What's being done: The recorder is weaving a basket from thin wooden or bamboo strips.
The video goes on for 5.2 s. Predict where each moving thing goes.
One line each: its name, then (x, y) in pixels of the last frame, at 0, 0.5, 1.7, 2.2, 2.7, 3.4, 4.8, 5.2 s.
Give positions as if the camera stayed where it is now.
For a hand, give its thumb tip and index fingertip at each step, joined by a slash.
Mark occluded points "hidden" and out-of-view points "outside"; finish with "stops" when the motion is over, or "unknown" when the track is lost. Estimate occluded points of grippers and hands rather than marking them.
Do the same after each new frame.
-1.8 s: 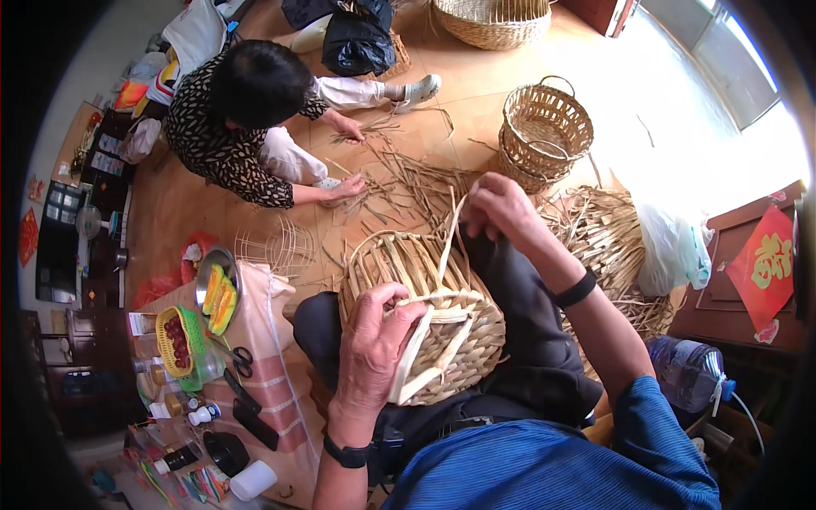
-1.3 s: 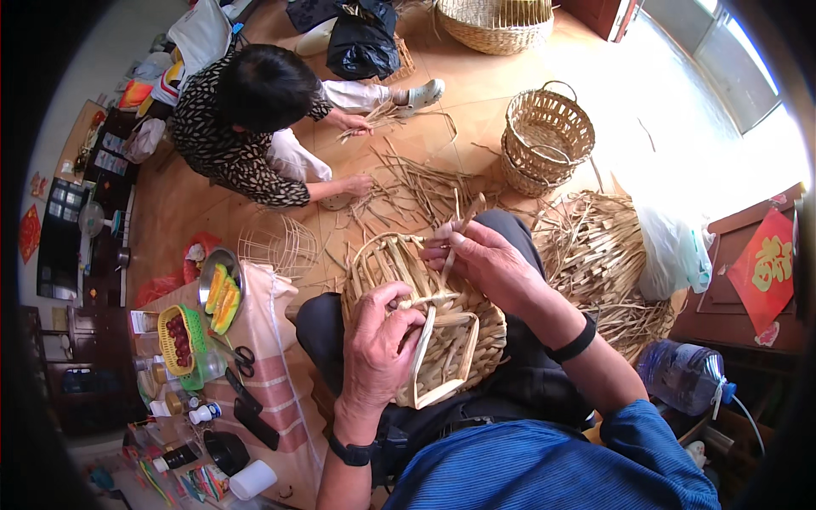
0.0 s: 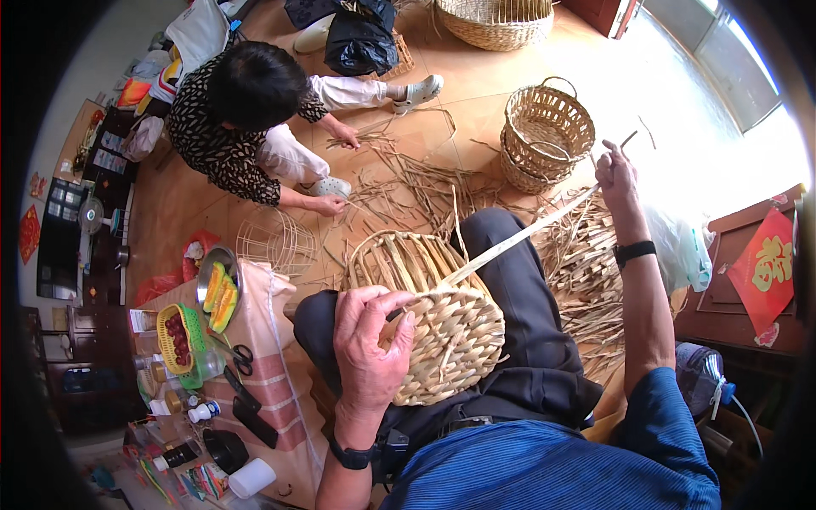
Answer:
long pale weaving strip: (516, 238) (492, 248) (466, 210) (462, 221) (463, 222) (452, 246) (572, 322) (560, 255)
left hand: (408, 316)/(405, 298) (437, 310)/(439, 281) (436, 313)/(427, 285) (439, 318)/(434, 285) (441, 324)/(436, 294) (440, 333)/(419, 329) (417, 265)/(413, 247) (428, 302)/(423, 279)
right hand: (612, 144)/(601, 141) (482, 278)/(466, 274) (450, 288)/(437, 287) (446, 300)/(433, 298) (439, 301)/(437, 298) (446, 331)/(439, 305) unknown

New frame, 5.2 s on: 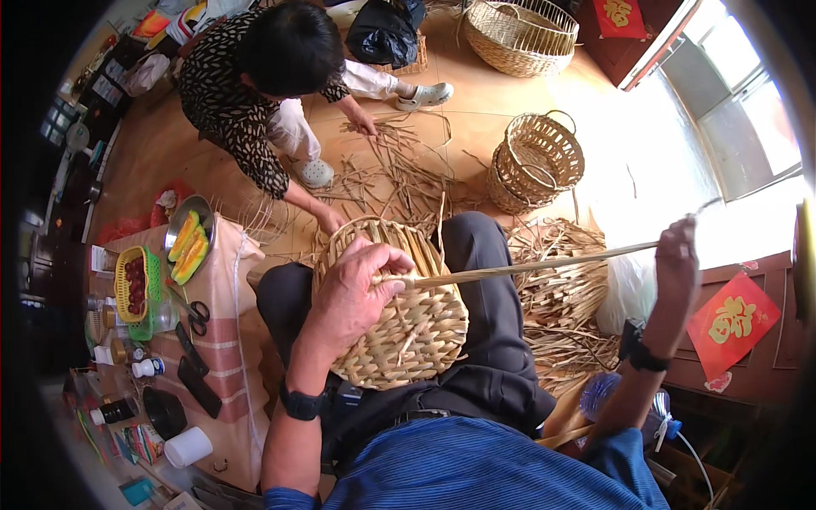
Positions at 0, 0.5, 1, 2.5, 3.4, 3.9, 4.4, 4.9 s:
long pale weaving strip: (535, 266) (499, 288) (498, 322) (498, 324) (498, 325) (500, 328) (504, 345) (501, 352)
left hand: (402, 288)/(403, 264) (432, 294)/(440, 276) (412, 327)/(421, 316) (415, 340)/(423, 333) stops
right hand: (688, 224)/(687, 220) (543, 226)/(533, 226) (454, 255)/(442, 249) (416, 261)/(412, 259) (419, 260)/(413, 260) (421, 266)/(411, 274) (421, 287)/(413, 286) (412, 289)/(415, 297)

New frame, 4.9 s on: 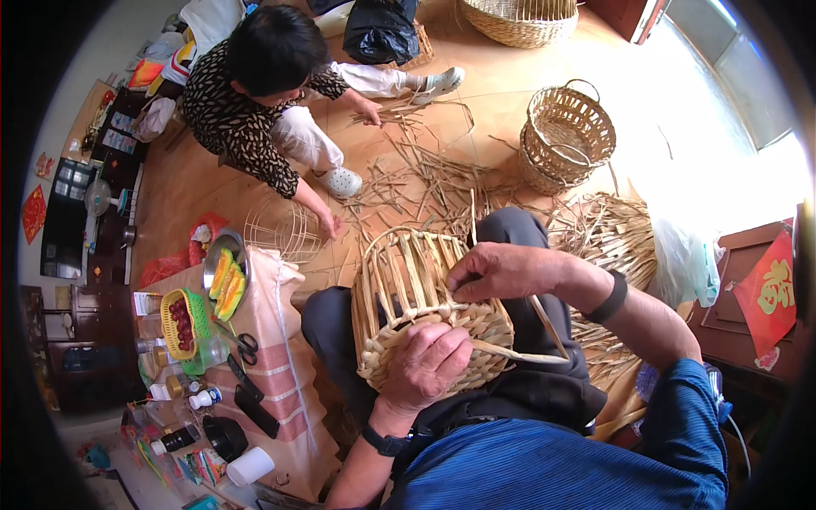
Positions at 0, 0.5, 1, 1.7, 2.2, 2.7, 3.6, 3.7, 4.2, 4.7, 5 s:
long pale weaving strip: (548, 358) (540, 359) (511, 324) (471, 315) (444, 339) (405, 374) (383, 383) (383, 381) (378, 368) (380, 373) (382, 377)
left hand: (463, 355)/(470, 344) (453, 326)/(455, 308) (293, 368)/(322, 370) (440, 333)/(438, 331) (362, 386)/(375, 409) (286, 423)/(310, 449) (226, 434)/(266, 461) (225, 428)/(264, 456) (219, 408)/(254, 440) (224, 416)/(256, 443) (253, 411)/(277, 436)
right hand: (453, 302)/(457, 308) (459, 295)/(457, 294) (490, 286)/(478, 280) (483, 268)/(488, 263) (488, 280)/(465, 224) (471, 333)/(482, 294) (453, 323)/(459, 294) (464, 324)/(458, 302) (483, 303)/(479, 292) (467, 307)/(471, 296) (466, 301)/(465, 291)

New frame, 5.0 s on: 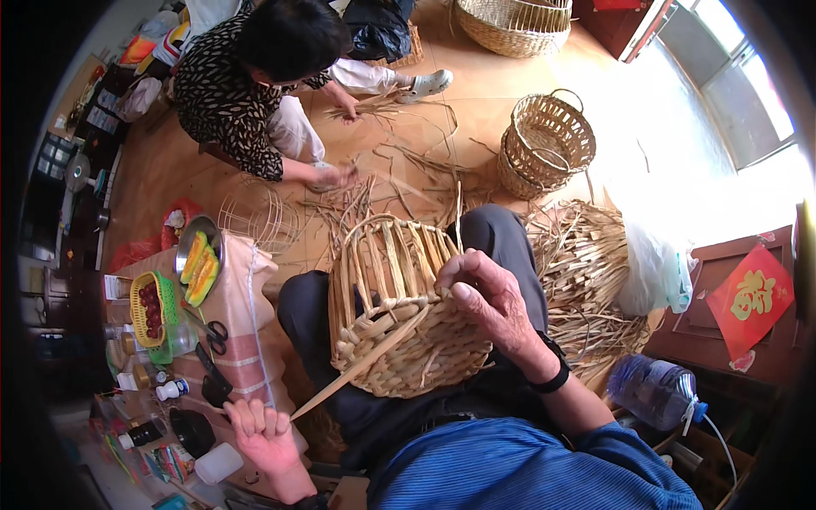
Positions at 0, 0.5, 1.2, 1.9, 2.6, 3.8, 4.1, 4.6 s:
long pale weaving strip: (358, 367) (348, 366) (344, 346) (343, 348) (351, 345) (338, 388) (366, 363) (393, 314)
left hand: (222, 404)/(246, 431) (216, 399)/(238, 427) (208, 372)/(224, 398) (186, 373)/(208, 400) (206, 357)/(222, 381) (205, 396)/(232, 410) (409, 368)/(415, 364) (421, 316)/(422, 308)
right hand: (447, 290)/(445, 280) (420, 321)/(443, 293) (424, 315)/(438, 299) (447, 322)/(444, 305) (436, 305)/(444, 296) (416, 381)/(417, 359) (409, 382)/(393, 347) (441, 336)/(437, 331)

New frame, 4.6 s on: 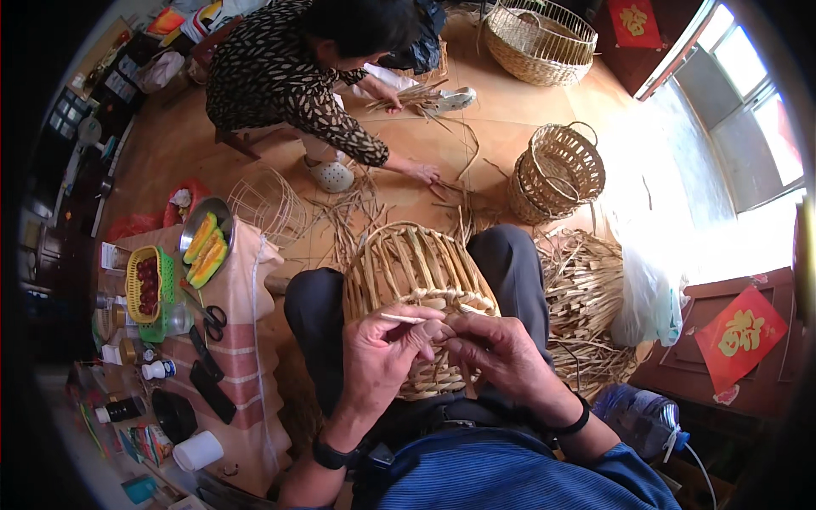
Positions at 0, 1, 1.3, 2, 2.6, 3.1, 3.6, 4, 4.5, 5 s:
long pale weaving strip: (408, 319) (454, 303) (452, 302) (452, 298) (442, 298) stops
left hand: (437, 323)/(438, 316) (423, 300)/(427, 264) (418, 284)/(419, 256) (440, 302)/(442, 278) (423, 302)/(432, 266) (426, 313)/(426, 286) (425, 312)/(427, 284) (418, 307)/(422, 279) (419, 305)/(422, 255) (419, 307)/(426, 265)
right hand: (452, 344)/(447, 339) (466, 321)/(476, 315) (464, 314)/(478, 310) (460, 321)/(472, 313) (453, 309)/(464, 300) (456, 312)/(468, 306) (453, 308)/(465, 306) (448, 302)/(459, 300) (455, 305)/(468, 300) (457, 299)/(471, 300)

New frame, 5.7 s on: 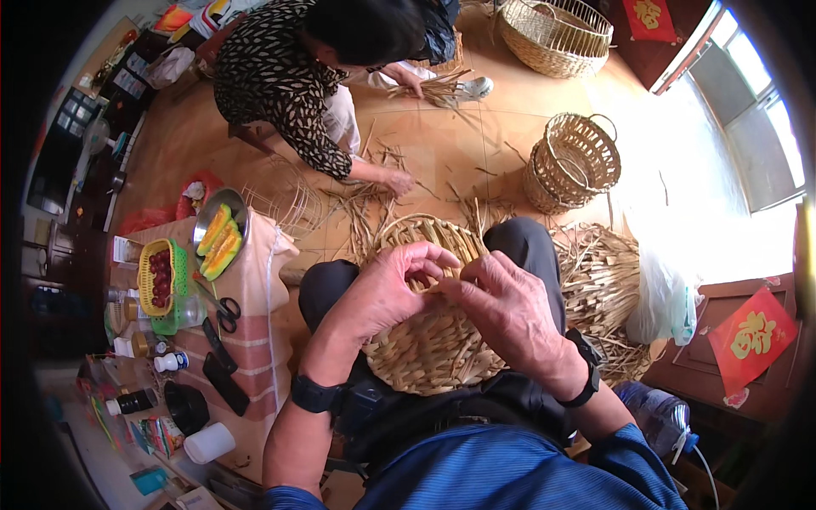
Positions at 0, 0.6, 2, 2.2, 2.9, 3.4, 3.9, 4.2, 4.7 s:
long pale weaving strip: (444, 288) (442, 285) (485, 326) (490, 335) (426, 299) (399, 306) (447, 289) (430, 307) (391, 319)
left hand: (454, 304)/(456, 270) (445, 304)/(459, 270) (445, 292)/(440, 288) (445, 293)/(439, 292) (394, 307)/(382, 315) (316, 329)/(308, 326) (436, 303)/(423, 302) (417, 318)/(408, 323) (350, 331)/(314, 336)
right hand: (464, 306)/(445, 281) (466, 315)/(450, 294) (469, 362)/(479, 330) (481, 346)/(464, 338) (500, 316)/(519, 318) (480, 302)/(498, 293) (488, 310)/(479, 294) (471, 329)/(466, 310) (473, 315)/(455, 302)

